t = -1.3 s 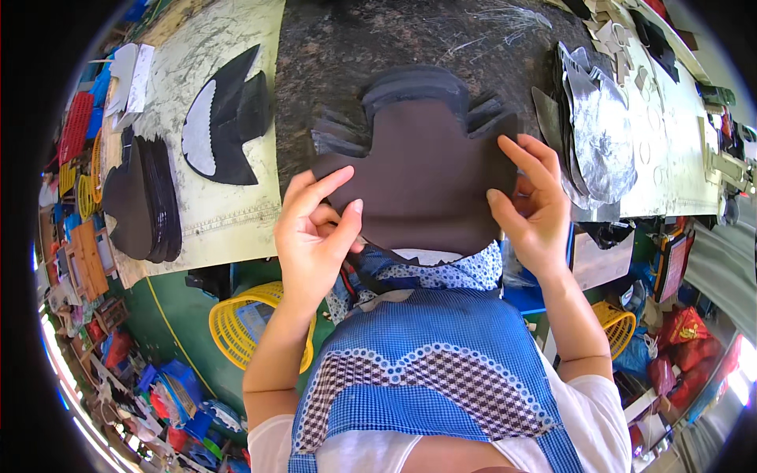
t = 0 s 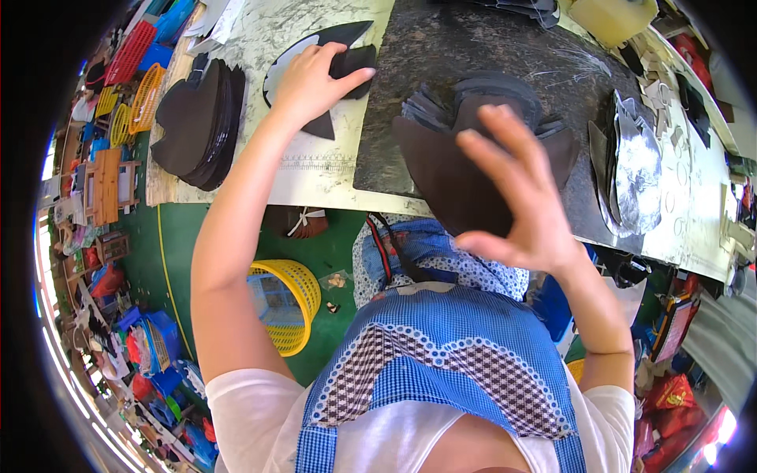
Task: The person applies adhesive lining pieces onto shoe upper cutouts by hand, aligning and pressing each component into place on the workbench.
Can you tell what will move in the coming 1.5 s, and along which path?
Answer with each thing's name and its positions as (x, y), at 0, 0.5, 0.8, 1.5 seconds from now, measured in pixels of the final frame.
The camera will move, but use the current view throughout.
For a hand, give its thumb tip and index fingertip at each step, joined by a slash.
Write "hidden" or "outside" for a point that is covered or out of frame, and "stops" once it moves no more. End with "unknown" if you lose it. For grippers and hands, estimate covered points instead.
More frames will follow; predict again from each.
black shoe upper with white toe patch: (322, 80) (329, 35) (567, 182) (558, 161)
left hand: (364, 79)/(337, 44) (296, 60)/(304, 38) (429, 122)/(461, 137) (500, 229)/(534, 186)
right hand: (462, 239)/(470, 140) (609, 226)/(602, 215) (661, 191)/(579, 149) (638, 199)/(643, 197)

